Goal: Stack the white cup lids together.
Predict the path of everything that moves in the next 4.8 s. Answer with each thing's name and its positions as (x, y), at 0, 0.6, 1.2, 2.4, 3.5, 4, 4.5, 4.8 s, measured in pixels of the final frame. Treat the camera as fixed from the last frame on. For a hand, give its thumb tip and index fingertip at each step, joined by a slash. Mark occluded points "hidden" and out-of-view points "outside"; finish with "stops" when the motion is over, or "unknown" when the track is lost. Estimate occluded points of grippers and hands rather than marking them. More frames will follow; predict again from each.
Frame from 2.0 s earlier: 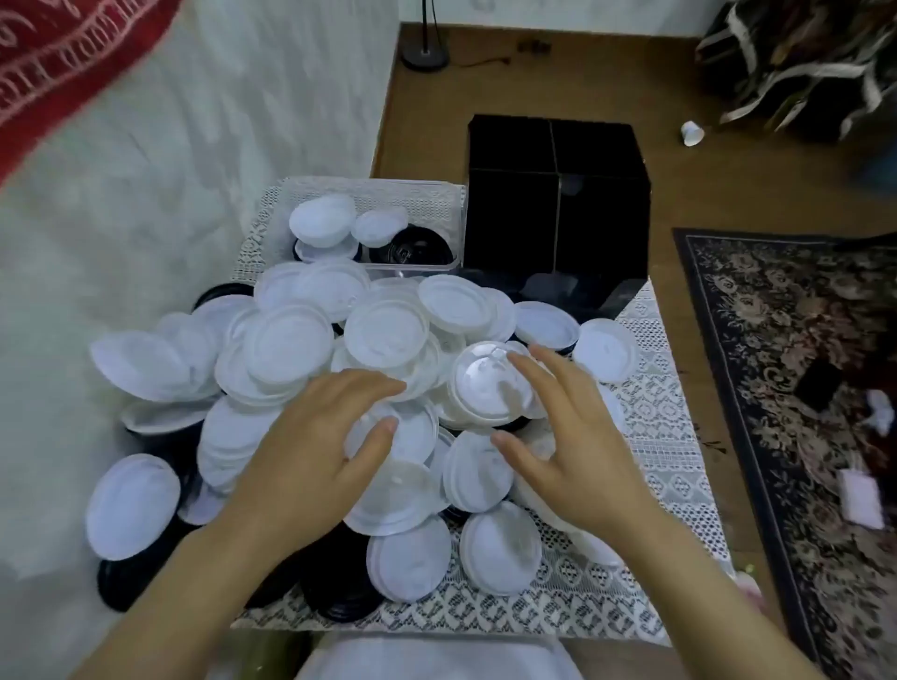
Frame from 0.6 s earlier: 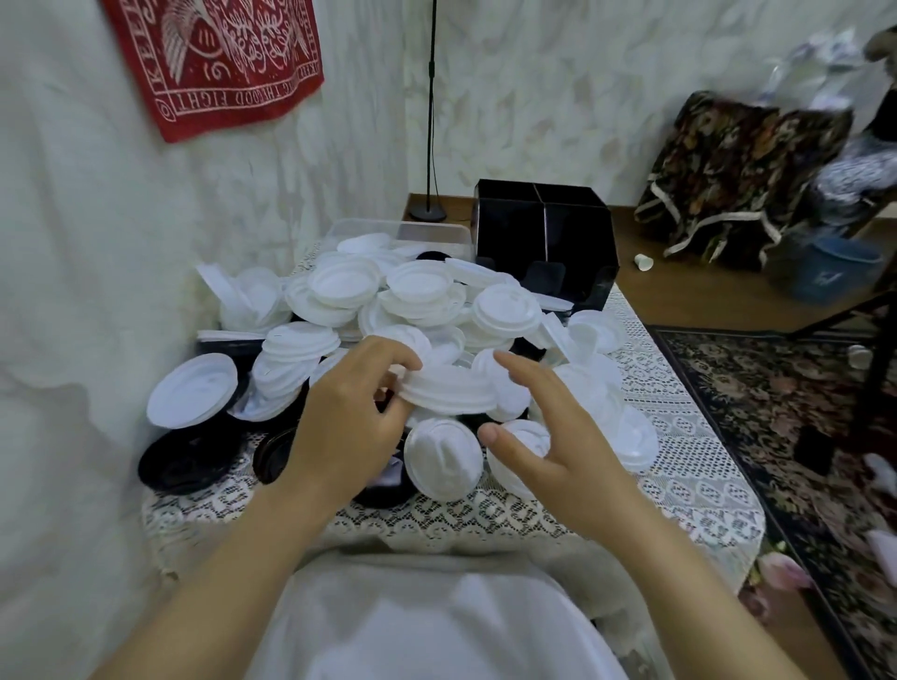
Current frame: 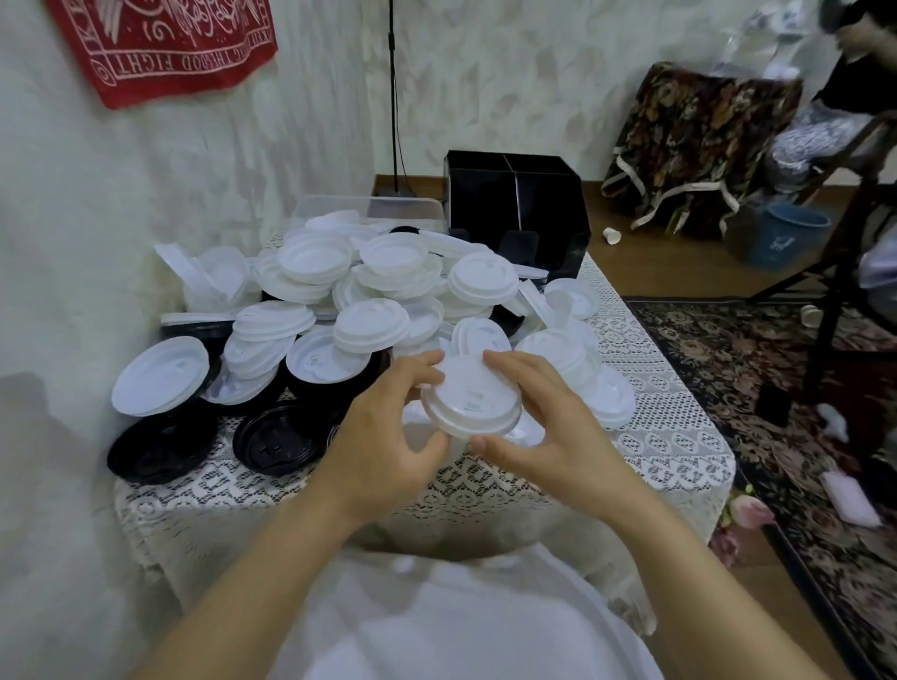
white cup lid: (472, 397) (500, 432) (497, 474) (492, 471) (484, 466) hidden hidden hidden
white cup lid: (520, 429) (520, 429) (520, 429) (568, 457) (506, 443) (500, 445) stops
left hand: (457, 431)/(452, 384) (516, 484)/(489, 415) (516, 525)/(491, 443) (505, 499)/(480, 431) (508, 485)/(462, 404) (502, 485)/(476, 392) (478, 480)/(483, 438) (481, 462)/(486, 439)
right hand: (465, 441)/(477, 354) (504, 478)/(505, 387) (537, 473)/(528, 398) (562, 494)/(555, 406) (501, 484)/(494, 421) (488, 490)/(482, 424) (486, 496)/(482, 426) (483, 496)/(483, 433)

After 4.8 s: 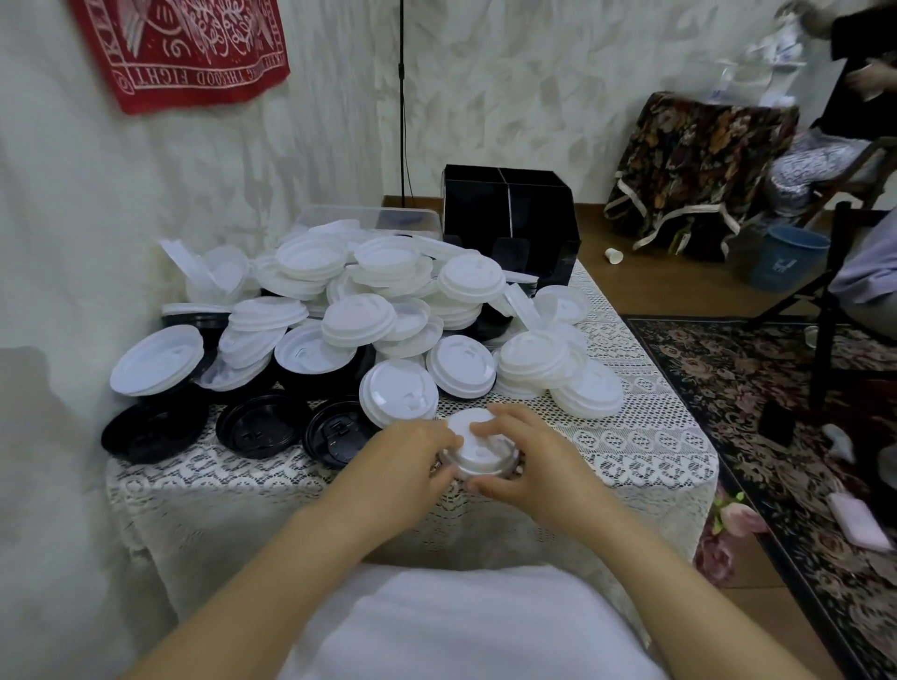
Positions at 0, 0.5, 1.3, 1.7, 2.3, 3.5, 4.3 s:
white cup lid: (461, 366) (461, 366) (456, 367) (516, 385) (565, 444) (482, 425) (494, 429)
left hand: (461, 451)/(468, 430) (465, 470)/(465, 448) (465, 465)/(466, 445) (467, 466)/(467, 445) (463, 465)/(466, 435) (477, 459)/(448, 398) (478, 472)/(447, 399)
right hand: (464, 486)/(466, 426) (464, 482)/(470, 425) (467, 392)/(436, 323) (508, 426)/(508, 337) (535, 470)/(562, 395) (449, 456)/(468, 395) (480, 457)/(494, 387)

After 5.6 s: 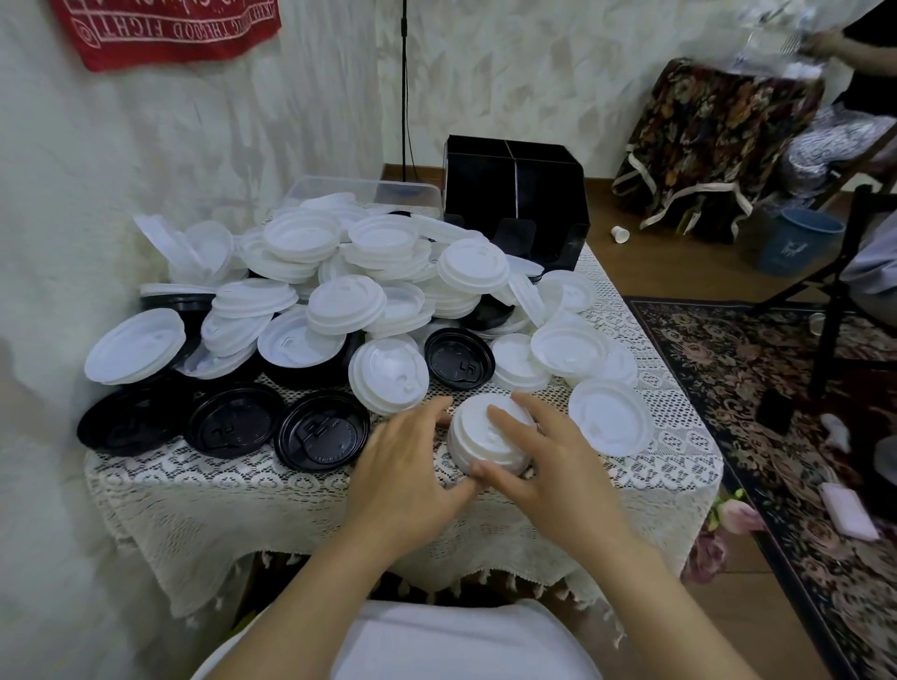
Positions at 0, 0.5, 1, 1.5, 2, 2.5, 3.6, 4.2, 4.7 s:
white cup lid: (610, 416) (610, 416) (610, 416) (599, 420) (604, 424) (593, 442) (486, 421) stops
left hand: (491, 460)/(448, 379) (487, 472)/(460, 382) (491, 462)/(466, 382) (488, 463)/(463, 384) (491, 462)/(463, 383) (491, 463)/(463, 384) (491, 464)/(452, 369) (485, 446)/(463, 377) (488, 449)/(459, 379)
right hand: (470, 468)/(487, 419) (485, 481)/(483, 412) (485, 461)/(477, 401) (576, 442)/(593, 418) (628, 416)/(613, 407) (618, 479)/(571, 393) (481, 461)/(469, 386) (480, 459)/(463, 396) (556, 382)/(557, 338)

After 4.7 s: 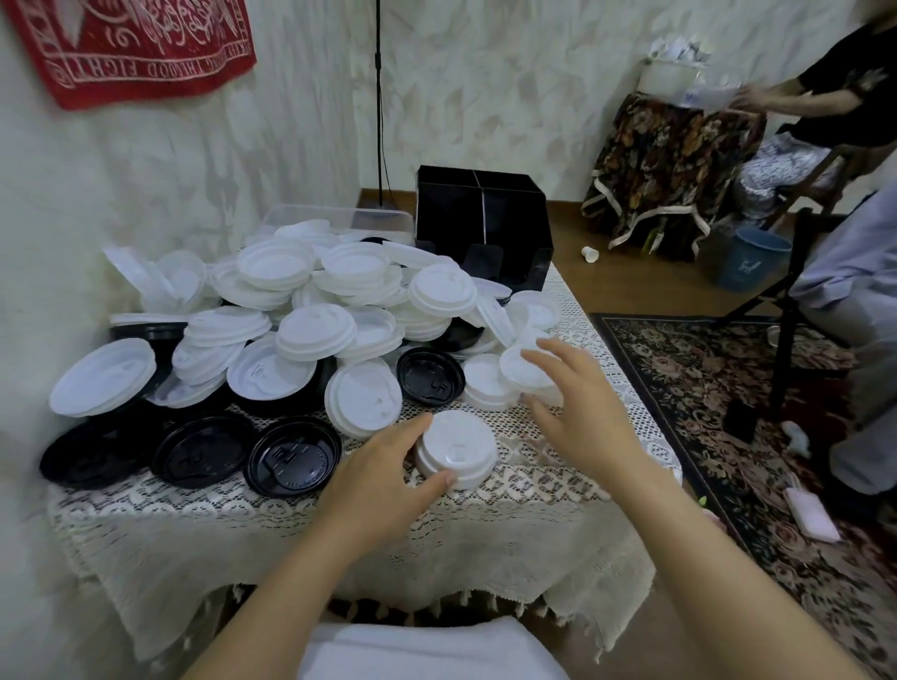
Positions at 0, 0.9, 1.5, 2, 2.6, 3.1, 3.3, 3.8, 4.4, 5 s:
white cup lid: (531, 367) (548, 452) (538, 431) (459, 430) (455, 438) stops
white cup lid: (563, 381) (563, 381) (563, 381) (563, 381) (563, 381) (563, 381) (563, 381) (556, 375) (547, 452) (547, 444)
white cup lid: hidden hidden hidden hidden hidden hidden hidden hidden (564, 400) (453, 603)
left hand: (458, 467)/(430, 399) (461, 468)/(432, 401) (458, 468)/(429, 400) (465, 478)/(417, 386) (461, 475)/(428, 392) stops
right hand: (523, 400)/(523, 357) (602, 488)/(608, 437) (534, 467)/(527, 399) (455, 467)/(444, 403) (454, 477)/(437, 413) (449, 480)/(436, 418) (522, 387)/(522, 344) (534, 413)/(559, 337) (539, 488)/(538, 413) (542, 482)/(537, 398)

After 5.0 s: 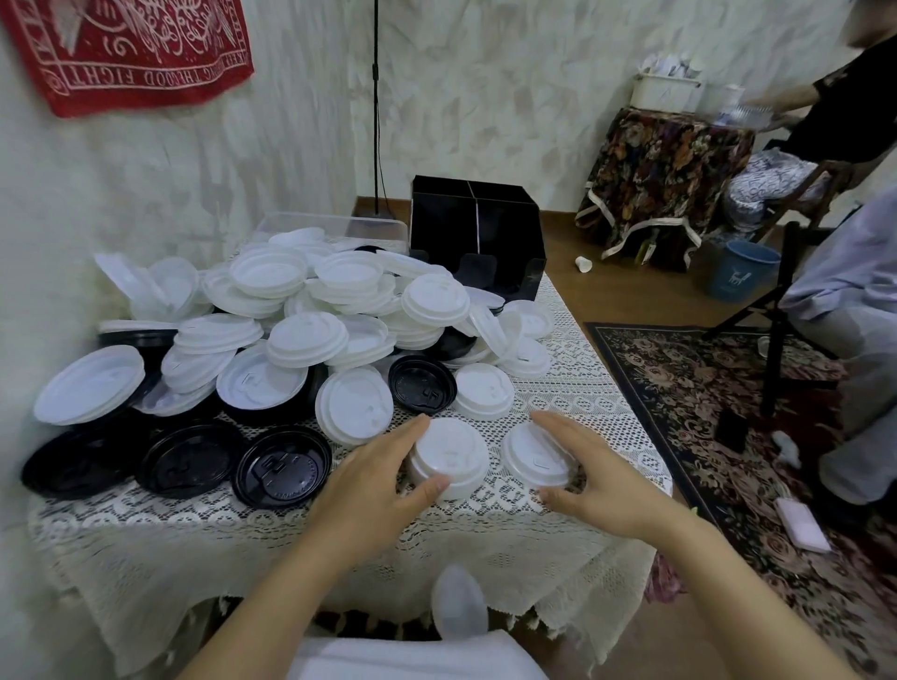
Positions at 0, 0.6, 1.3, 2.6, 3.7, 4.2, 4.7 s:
white cup lid: (538, 454) (470, 428) (449, 447) (450, 451) hidden hidden hidden
white cup lid: (482, 391) (482, 391) (482, 391) (488, 400) (448, 444) stops
left hand: (448, 471)/(426, 404) (458, 486)/(423, 400) (458, 480)/(422, 395) (454, 478)/(423, 401) (461, 485)/(421, 397) (451, 468)/(424, 397) (383, 448)/(375, 408)
right hand: (534, 492)/(529, 408) (479, 467)/(454, 396) (453, 488)/(427, 417) (484, 432)/(480, 376) (443, 483)/(435, 407) (446, 491)/(438, 415) (440, 499)/(435, 423)

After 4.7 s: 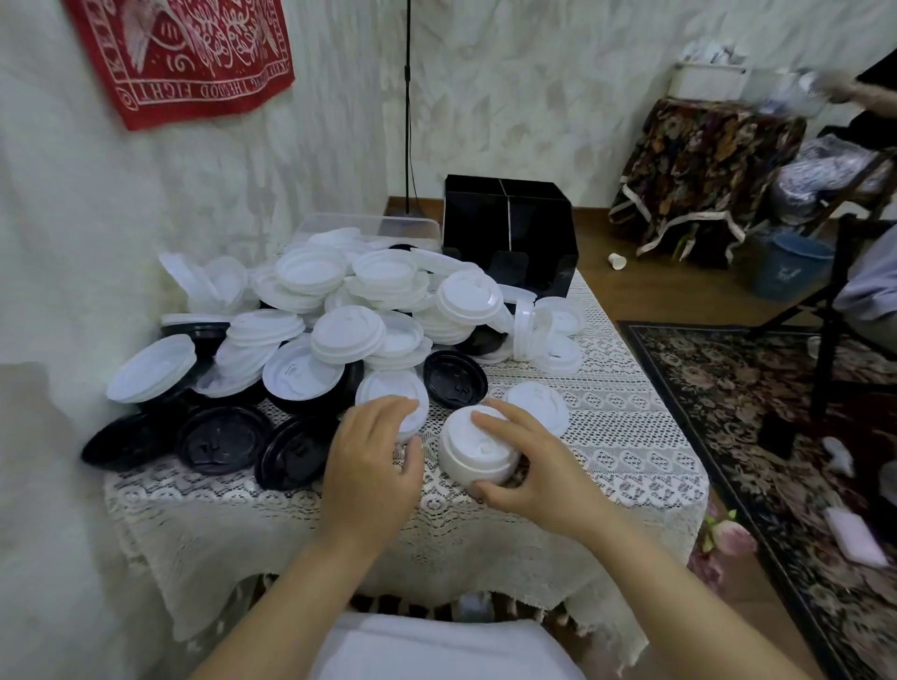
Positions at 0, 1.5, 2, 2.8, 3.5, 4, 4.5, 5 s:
white cup lid: (391, 402) (486, 434) (484, 439) (483, 438) (483, 438) (483, 438) (483, 438) hidden
white cup lid: (348, 334) (348, 334) (348, 334) (355, 374) (496, 423) (490, 417) (552, 397) (485, 433)
left hand: (418, 437)/(411, 399) (489, 460)/(477, 390) (488, 464)/(481, 402) (387, 393)/(353, 317) (519, 472)/(503, 371) (453, 424)/(465, 384) (477, 470)/(460, 392) (487, 470)/(445, 384)
right hand: (472, 489)/(467, 415) (474, 486)/(491, 393) (490, 458)/(487, 402) (492, 462)/(491, 406) (531, 409)/(491, 373) (497, 465)/(510, 378) (543, 417)/(563, 360) (471, 459)/(482, 398)

